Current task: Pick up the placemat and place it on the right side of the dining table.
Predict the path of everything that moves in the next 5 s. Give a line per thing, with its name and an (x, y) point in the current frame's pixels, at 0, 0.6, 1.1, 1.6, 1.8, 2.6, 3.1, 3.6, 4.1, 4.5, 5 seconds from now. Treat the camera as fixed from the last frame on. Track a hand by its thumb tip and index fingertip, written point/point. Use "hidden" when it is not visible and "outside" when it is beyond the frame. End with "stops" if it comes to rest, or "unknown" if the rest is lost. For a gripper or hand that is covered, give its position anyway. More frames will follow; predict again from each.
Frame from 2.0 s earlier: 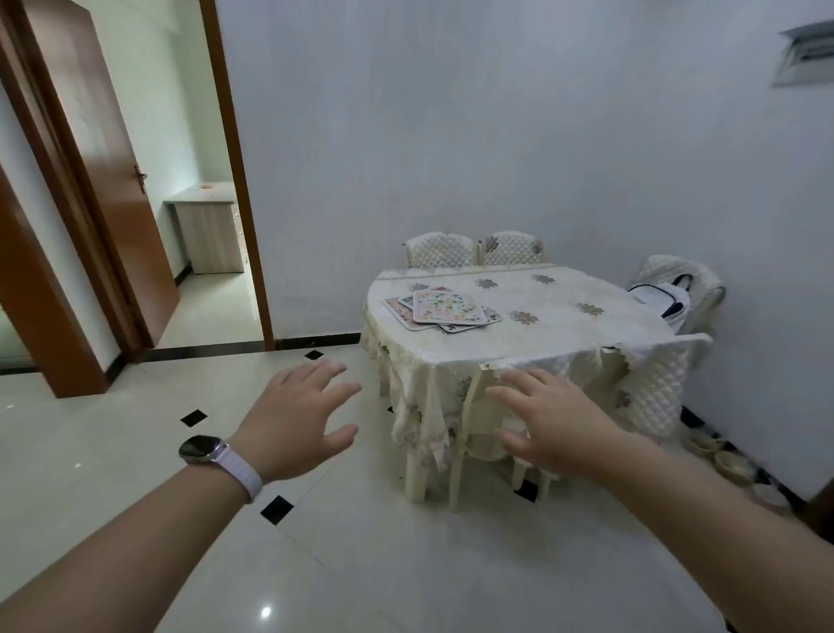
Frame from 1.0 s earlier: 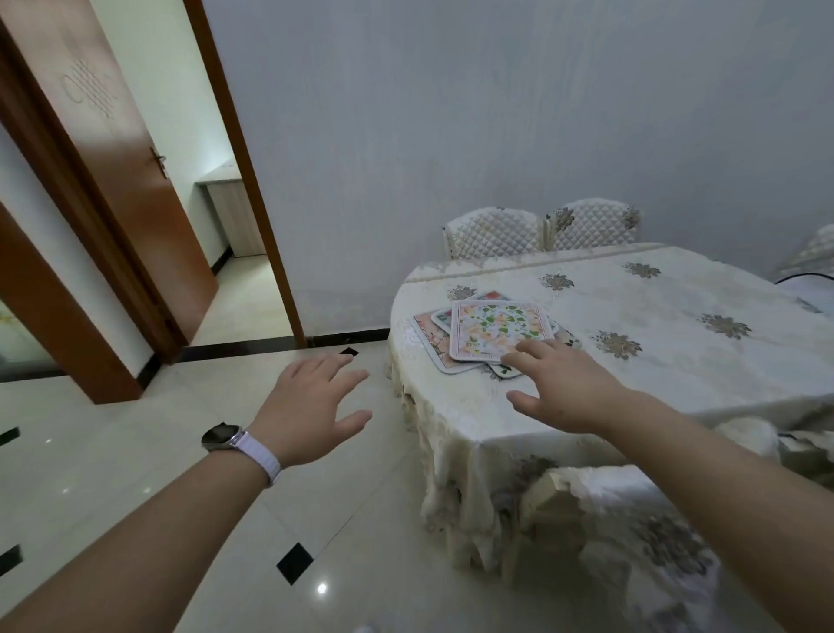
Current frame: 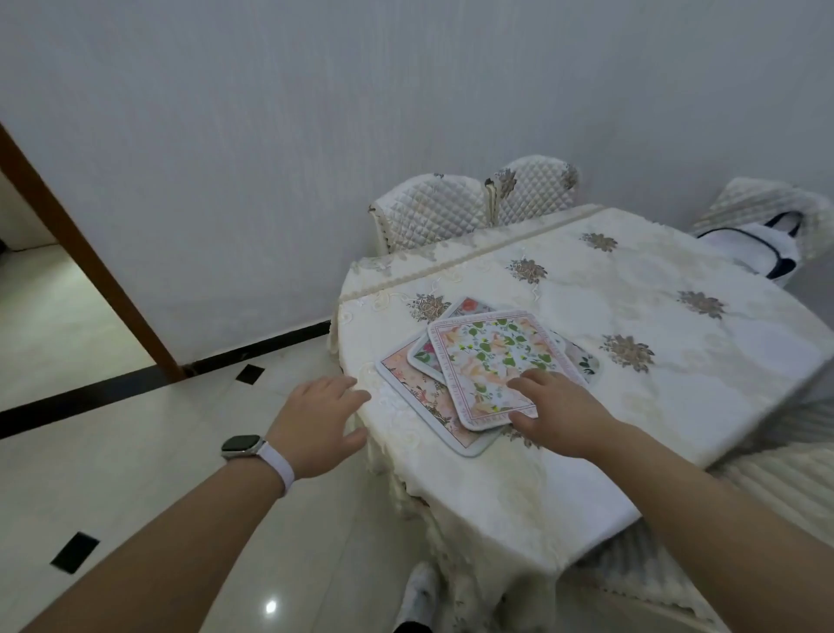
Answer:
peach floral placemat with green leaves and lettered border: (503, 364) (503, 364) (502, 364) (503, 368) (502, 368) (502, 369) (525, 422) outside outside outside outside
left hand: (361, 434)/(358, 411) (421, 357)/(417, 352) (444, 329)/(449, 327) (468, 320)/(478, 309) (474, 321)/(484, 309) (474, 319)/(493, 299) (485, 356)/(523, 323) (623, 567)/(688, 528) outside outside outside
right hand: (510, 412)/(507, 380) (489, 383)/(498, 376) (497, 402)/(510, 399) (500, 393)/(525, 402) (509, 400)/(525, 399) (515, 399)/(551, 397) (532, 474)/(585, 479) outside unknown

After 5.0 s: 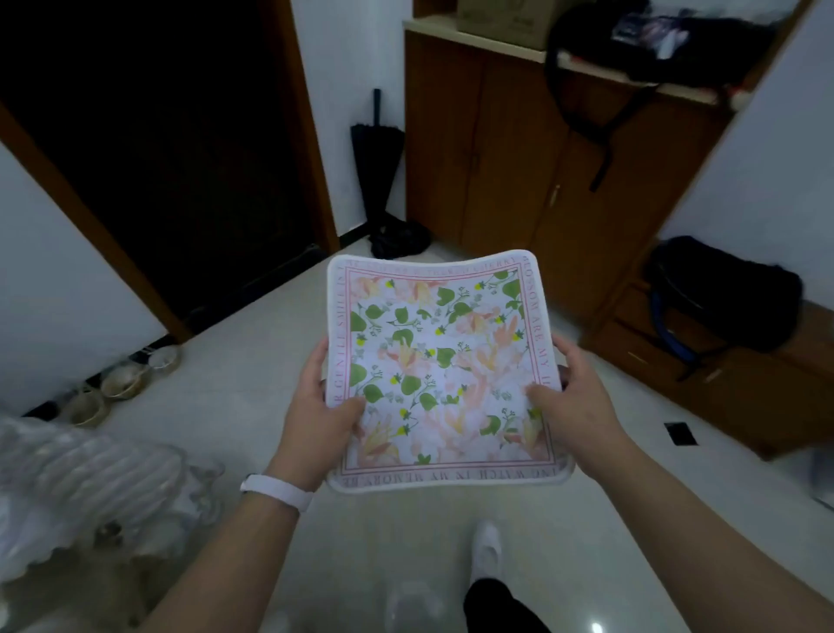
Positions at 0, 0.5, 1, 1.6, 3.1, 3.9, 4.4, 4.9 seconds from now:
peach floral placemat with green leaves and lettered border: (443, 369) (401, 242) (266, 233) (74, 187) outside outside outside outside
left hand: (359, 403)/(335, 339) (344, 270)/(319, 223) (222, 277)/(183, 239) (27, 232)/outside outside outside outside outside
right hand: (531, 387)/(540, 334) (462, 248)/(461, 214) (324, 223)/(312, 192) (144, 170)/(127, 139) outside outside outside outside

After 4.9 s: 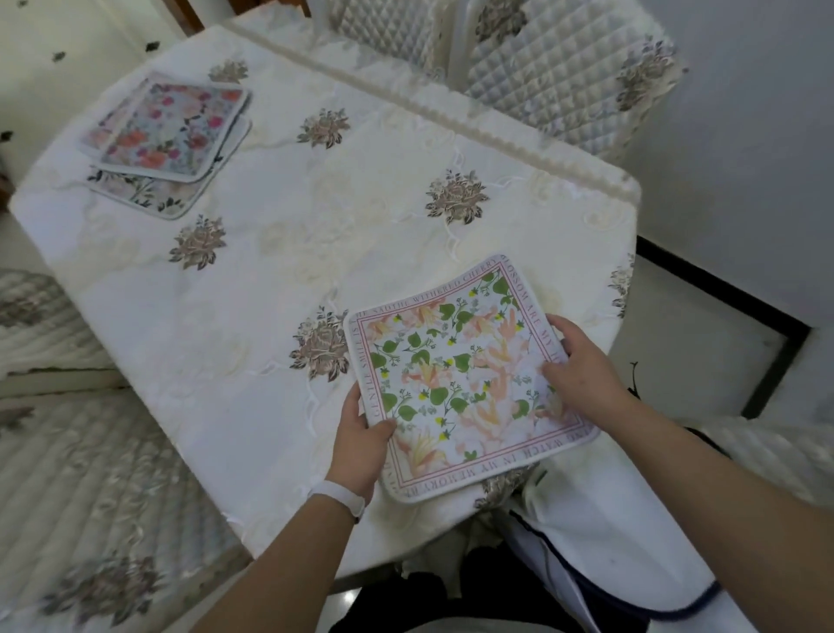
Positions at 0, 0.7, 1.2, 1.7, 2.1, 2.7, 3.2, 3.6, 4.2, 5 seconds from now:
peach floral placemat with green leaves and lettered border: (464, 378) (466, 370) (487, 360) (495, 363) (496, 362) (497, 362) (488, 364) (487, 362) (488, 365) (482, 363)
left hand: (393, 422)/(376, 379) (405, 432)/(388, 396) (408, 416)/(407, 396) (401, 402)/(399, 384) (399, 391)/(385, 335) (385, 400)/(392, 347) (376, 398)/(384, 348) (384, 406)/(386, 349) (365, 412)/(353, 367) (393, 426)/(376, 384)
right hand: (547, 365)/(539, 318) (556, 361)/(555, 319) (569, 403)/(588, 370) (553, 428)/(571, 405) (515, 472)/(569, 427) (500, 489)/(551, 441) (496, 496)/(537, 451) (491, 494)/(533, 444) (534, 453)/(560, 420) (552, 443)/(561, 417)

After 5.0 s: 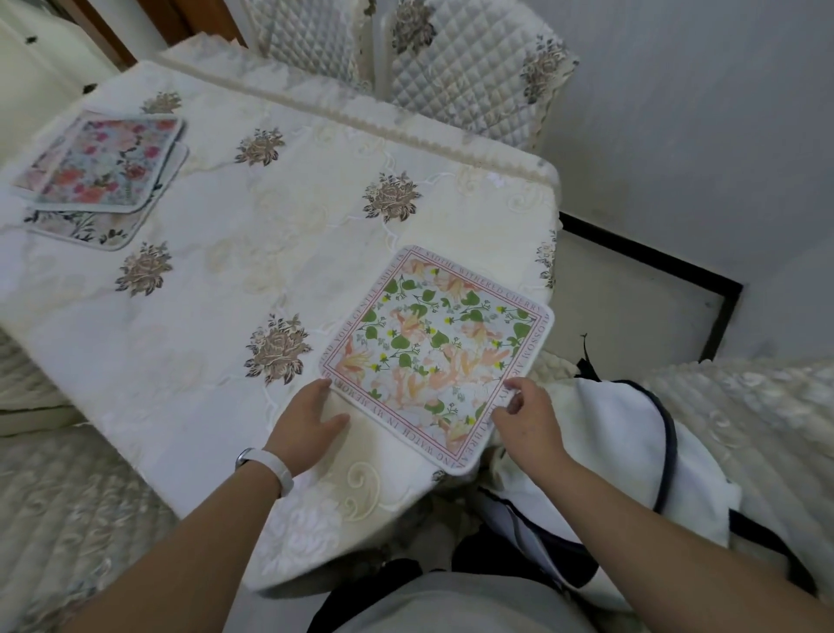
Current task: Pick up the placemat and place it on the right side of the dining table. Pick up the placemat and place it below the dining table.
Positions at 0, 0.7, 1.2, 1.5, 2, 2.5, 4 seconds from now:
left hand: (347, 414)/(329, 378) (159, 518)/(150, 479) outside outside outside outside outside
right hand: (497, 408)/(504, 383) (269, 441)/(271, 398) outside outside outside outside outside

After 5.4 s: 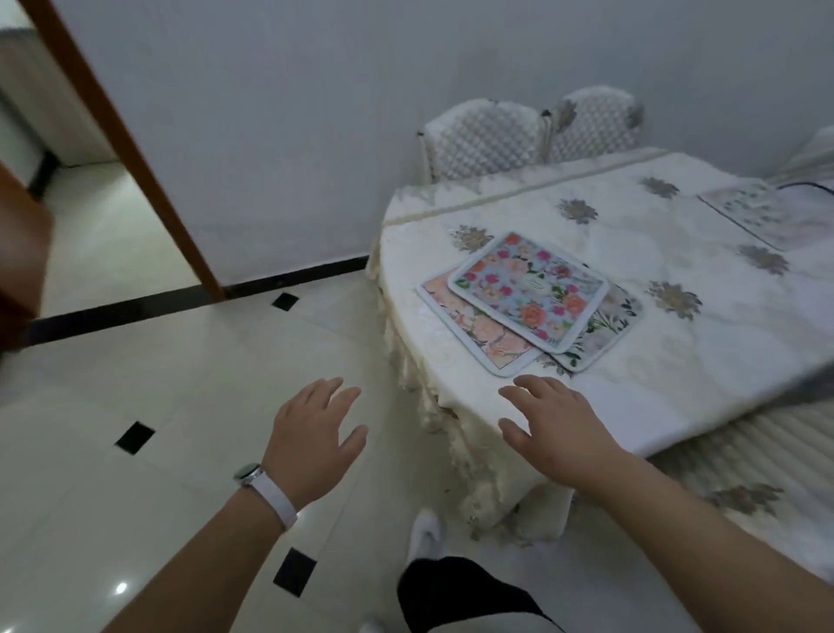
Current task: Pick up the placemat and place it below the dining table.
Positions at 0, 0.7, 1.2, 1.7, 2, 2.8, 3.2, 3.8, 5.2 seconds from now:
blue placemat with pink roses: (528, 287) (528, 287) (529, 280) (526, 283) (526, 281) (549, 287) (604, 336) outside outside
left hand: (361, 430)/(354, 401) (419, 282)/(419, 274) (459, 275)/(464, 264) (478, 255)/(488, 246) (477, 254)/(485, 242) (502, 253)/(507, 246) (550, 285)/(556, 278) (742, 544)/(757, 534) outside
right hand: (502, 419)/(500, 387) (526, 300)/(529, 295) (556, 314)/(564, 322) (561, 309)/(572, 307) (562, 305)/(575, 310) (577, 316)/(582, 316) (632, 390)/(643, 387) outside outside

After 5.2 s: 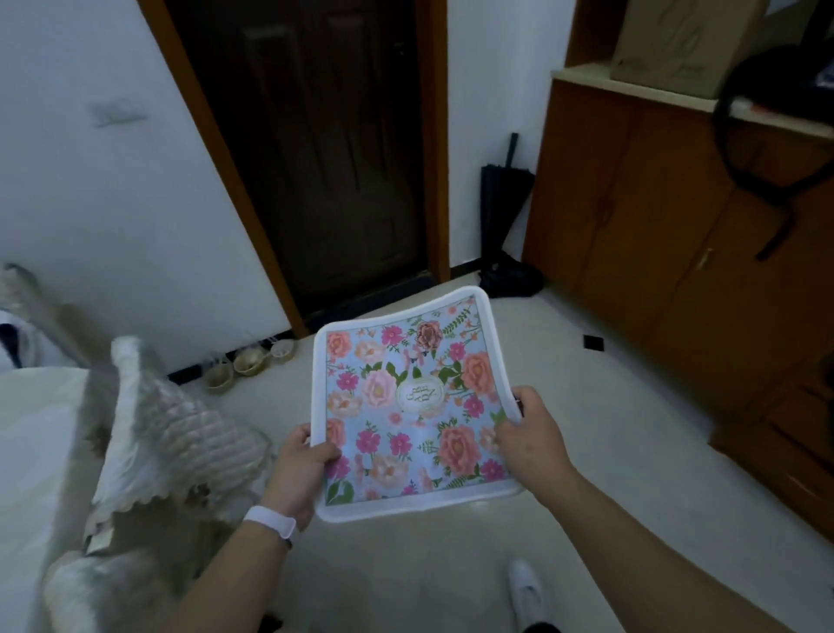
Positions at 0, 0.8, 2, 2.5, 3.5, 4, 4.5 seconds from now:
blue placemat with pink roses: (413, 402) (322, 329) outside outside outside outside outside
left hand: (342, 452)/(333, 433) (277, 388)/(261, 389) outside outside (13, 511)/outside (25, 502)/outside outside
right hand: (503, 420)/(497, 405) (393, 309)/(384, 301) (34, 375)/(14, 374) (6, 402)/outside (43, 425)/(26, 429) (47, 449)/(38, 446) (16, 431)/(7, 438)

